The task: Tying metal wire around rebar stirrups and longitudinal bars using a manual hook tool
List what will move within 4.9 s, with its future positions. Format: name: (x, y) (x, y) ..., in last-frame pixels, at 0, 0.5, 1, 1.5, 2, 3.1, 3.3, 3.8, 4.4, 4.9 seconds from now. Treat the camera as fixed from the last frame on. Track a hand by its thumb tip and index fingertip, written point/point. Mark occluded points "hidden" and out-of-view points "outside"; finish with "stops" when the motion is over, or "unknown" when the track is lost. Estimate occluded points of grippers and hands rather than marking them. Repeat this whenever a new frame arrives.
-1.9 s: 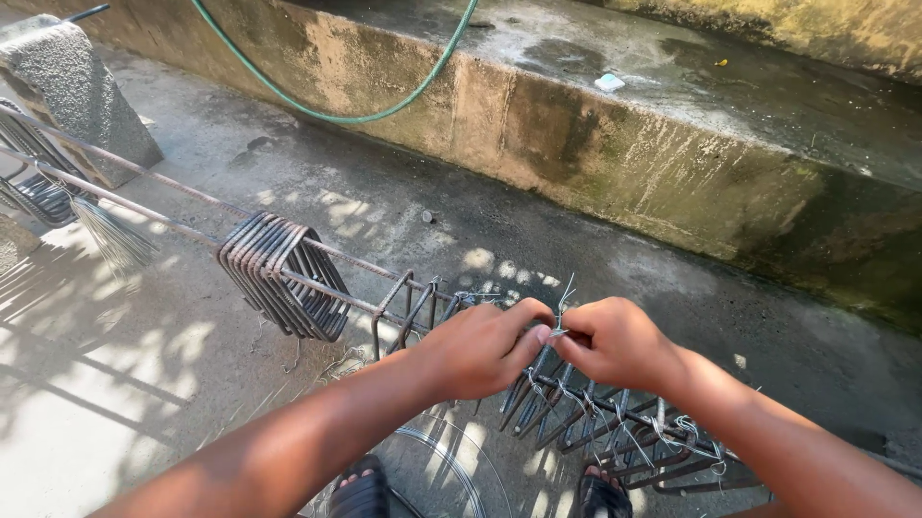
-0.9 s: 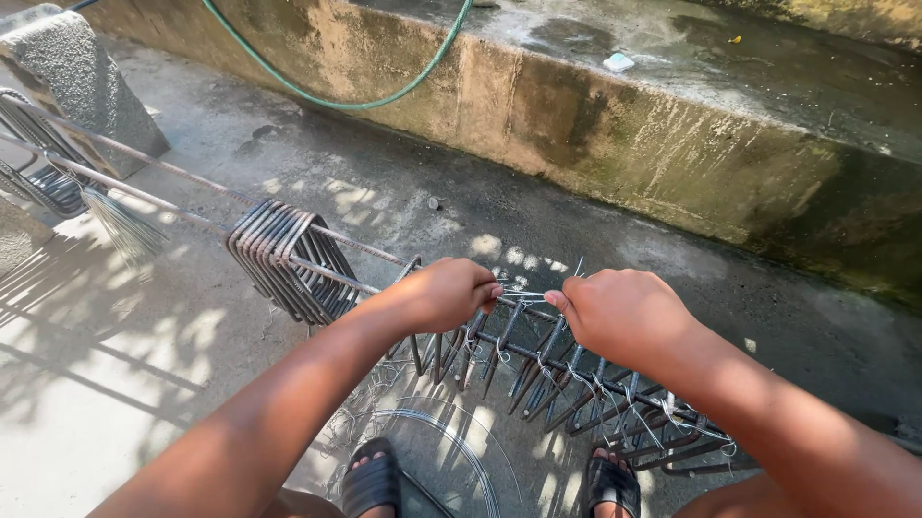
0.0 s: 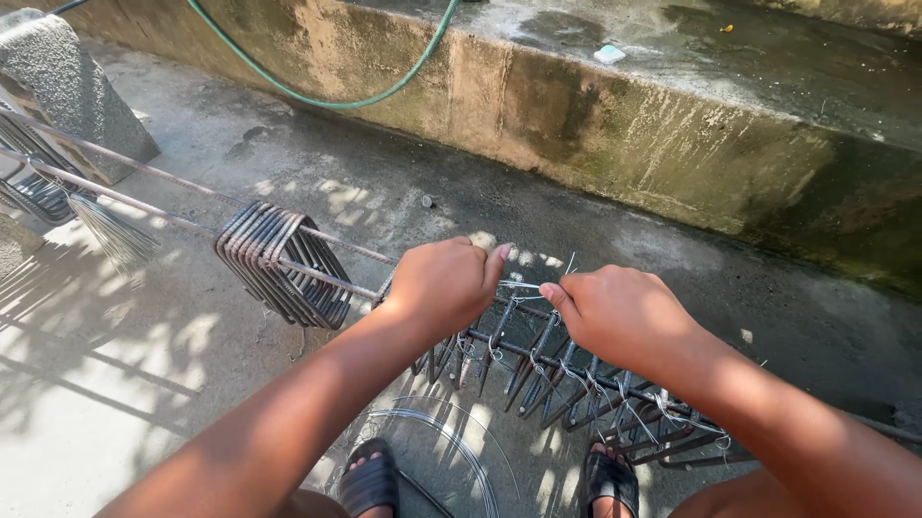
folded piece of tie wire: (520, 286) (525, 284) (518, 289) (525, 295) (536, 297) (548, 306) (554, 305) (533, 317) (560, 313) (551, 295)
left hand: (503, 252)/(468, 285) (514, 254)/(468, 284) (500, 262)/(465, 291) (483, 295)/(484, 319) (490, 309)/(497, 304) (522, 296)/(493, 326) (526, 304)/(513, 333) (507, 315)/(506, 336) (523, 329)/(520, 332) (527, 305)/(517, 312)
right hand: (550, 285)/(583, 315) (552, 286)/(584, 310) (547, 291)/(585, 310) (571, 293)/(605, 304) (577, 298)/(608, 310) (573, 302)/(620, 325) (585, 293)/(627, 310) (566, 312)/(599, 327) (588, 308)/(619, 328) (580, 293)/(613, 315)

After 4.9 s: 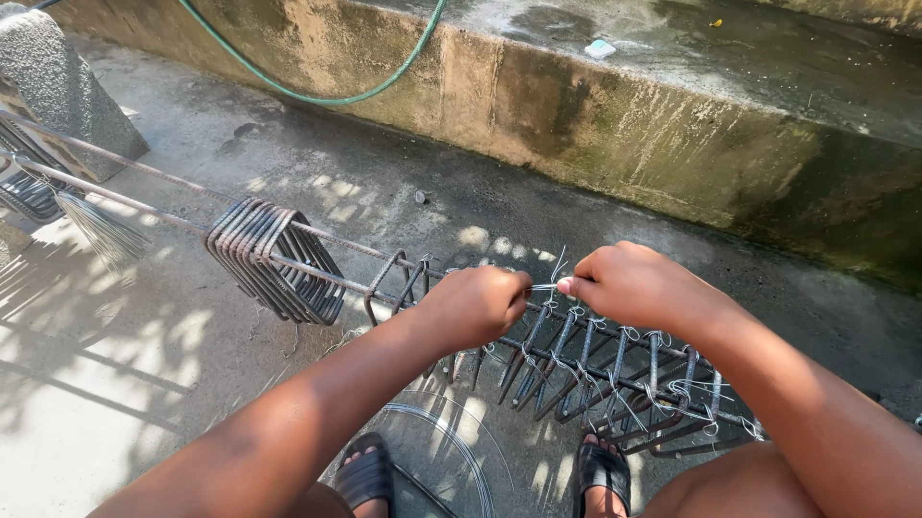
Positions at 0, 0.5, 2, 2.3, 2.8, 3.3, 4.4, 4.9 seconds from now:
folded piece of tie wire: (545, 288) (531, 277) (549, 301) (555, 301) (568, 275) (537, 241) hidden (428, 252)
rectangular rebar stirrup: (383, 289) (383, 289) (383, 289) (383, 289) (383, 289) (383, 289) (380, 307) (374, 320)
left hand: (520, 299)/(510, 305) (518, 279)/(523, 288) (550, 288)/(552, 305) (556, 276)/(560, 289) (551, 274)/(556, 265) (539, 250)/(537, 257) (409, 229)/(397, 232) (415, 255)/(399, 254)
right hand: (573, 285)/(606, 307) (567, 307)/(570, 305) (575, 260)/(580, 266) (579, 267)/(583, 288) (555, 271)/(568, 294) (553, 272)/(569, 293) (561, 331)/(563, 326) (559, 399)/(558, 384)

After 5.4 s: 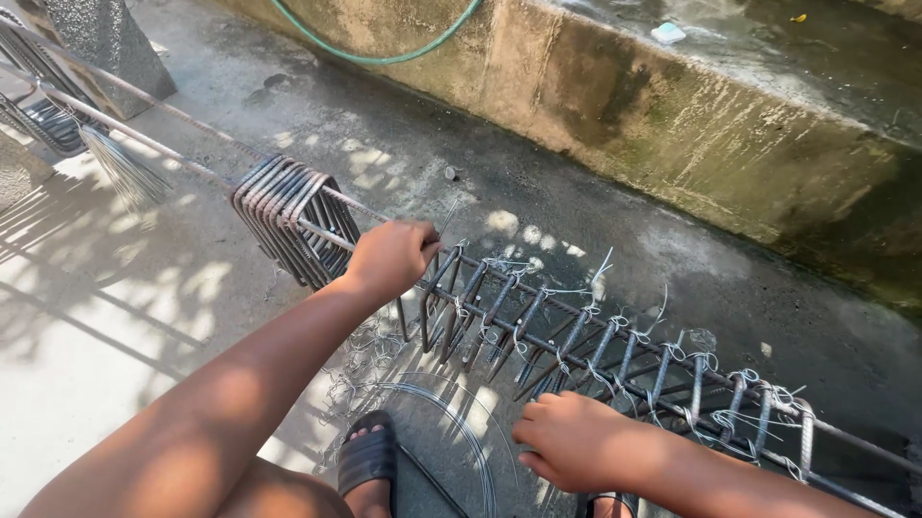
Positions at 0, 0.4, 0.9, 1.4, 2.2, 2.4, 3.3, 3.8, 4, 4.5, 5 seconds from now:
folded piece of tie wire: (441, 233) (429, 220) (431, 220) (420, 214) (428, 266) (433, 266) (430, 272) (433, 255) (436, 267) (446, 263) (432, 266)
T-handled metal hook tool: (439, 486) (439, 486) (439, 486) (439, 486) (439, 486) (439, 486) (433, 475) (462, 496) (453, 498) (479, 429) (512, 383)
rectangular rebar stirrup: (402, 308) (400, 293) (404, 300) (403, 294) (420, 275) (422, 270) (420, 276) (427, 268) (428, 275) (394, 321) (393, 306)
left hand: (437, 244)/(428, 247) (429, 243)/(428, 249) (432, 247)/(426, 258) (422, 241)/(415, 254) (421, 270)/(421, 273) (422, 274)/(422, 279) (420, 274)/(418, 282) (427, 269)/(422, 272) (435, 273)/(427, 273) (439, 262)/(430, 263) (422, 259)/(416, 264)
right hand: (528, 456)/(536, 446) (488, 338)/(490, 332) (427, 331)/(432, 321) (437, 320)/(441, 321) (442, 271)/(446, 269) (439, 253)/(441, 256) (464, 509)/(459, 500) outside outside (511, 472)/(496, 464) (554, 486)/(528, 468)

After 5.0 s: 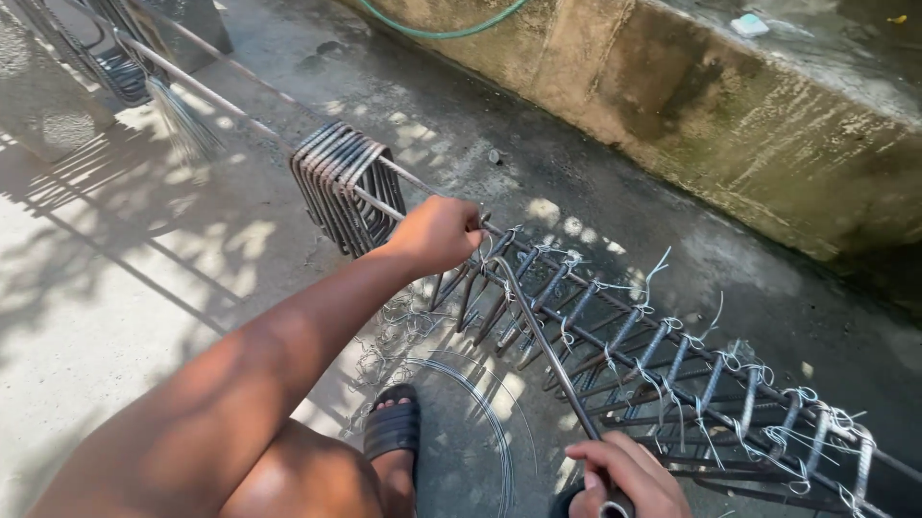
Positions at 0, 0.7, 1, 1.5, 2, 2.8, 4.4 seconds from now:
T-handled metal hook tool: (558, 371) (519, 357) (518, 350) (569, 316) (580, 231) (554, 161) (252, 209)
rectangular rebar stirrup: (444, 281) (439, 290) (439, 290) (435, 294) (438, 294) (465, 291) hidden
left hand: (476, 237)/(468, 242) (476, 247)/(474, 249) (474, 244)/(474, 250) (475, 254)/(479, 258) (475, 251)/(479, 259) (483, 255)/(482, 261) (505, 230)/(505, 222)
right hand: (594, 479)/(568, 459) (541, 469)/(519, 433) (529, 474)/(515, 422) (630, 370)/(607, 334) (636, 232)/(632, 222) (593, 97)/(597, 95) (243, 228)/(235, 204)

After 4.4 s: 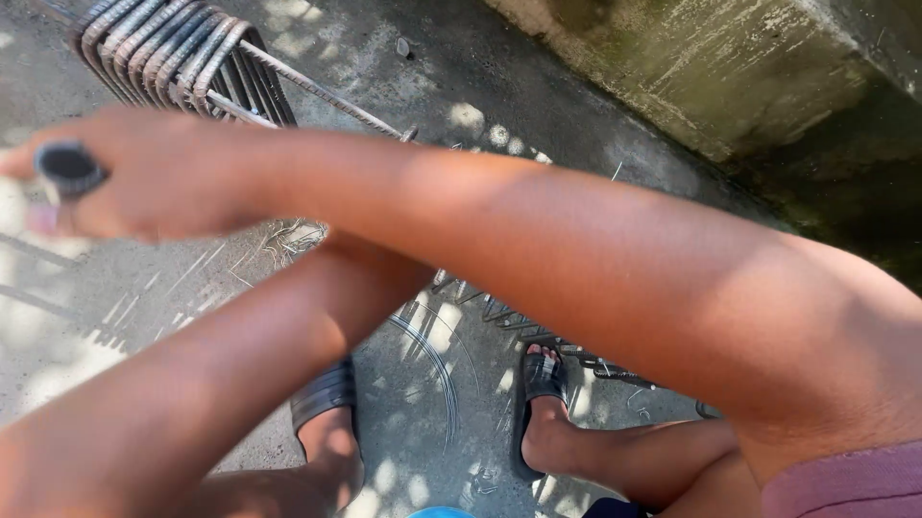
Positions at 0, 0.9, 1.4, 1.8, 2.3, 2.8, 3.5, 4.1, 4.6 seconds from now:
folded piece of tie wire: hidden (442, 217) (440, 216) (434, 218) (438, 213) (452, 196) (453, 175) (455, 186) (460, 188)
T-handled metal hook tool: (66, 173) (425, 332) (498, 368) (550, 284) (565, 249) (557, 236) (518, 162) (520, 169) (508, 161)
rectangular rebar stirrup: hidden (420, 199) (404, 221) (394, 230) (408, 212) (425, 194) (420, 185) (429, 190) (427, 205)
left hand: (490, 183)/(486, 169) (423, 232)/(425, 202) (417, 244)/(401, 225) (373, 268)/(356, 260) (384, 239)/(393, 218) (446, 208)/(426, 205) (441, 188)/(435, 190) (433, 202)/(443, 195) (445, 198)/(441, 201)
right hand: (58, 205)/(36, 157) (409, 510)/(425, 469) (555, 491)/(506, 451) (667, 355)/(638, 357) (659, 291)/(650, 282) (651, 264)/(628, 251) (583, 125)/(574, 113) (582, 134)/(576, 126) (563, 119)/(561, 109)

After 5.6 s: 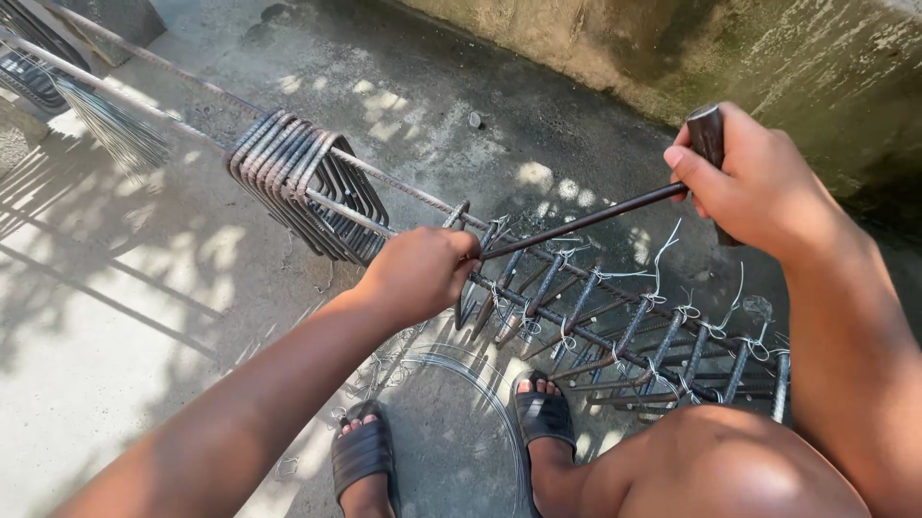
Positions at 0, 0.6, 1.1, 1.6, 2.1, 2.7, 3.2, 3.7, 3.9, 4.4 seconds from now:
folded piece of tie wire: (480, 256) (475, 260) (490, 271) (467, 270) (473, 270) (479, 277) stops
T-handled metal hook tool: (594, 219) (602, 286) (627, 260) (603, 292) (650, 229) (525, 214) (532, 182) (600, 214) (615, 249) (604, 328)
rectangular rebar stirrup: (460, 248) (462, 251) (455, 240) (458, 250) (462, 252) (458, 242) (447, 244) (457, 251) (455, 250) (459, 270)
right hand: (678, 159)/(687, 157) (692, 318)/(681, 304) (719, 245)/(706, 240) (750, 258)/(716, 313) (760, 236)/(745, 231) (588, 192)/(590, 178) (590, 134)/(569, 147) (695, 168)/(642, 182) (718, 261)/(651, 241) (694, 403)/(643, 350)

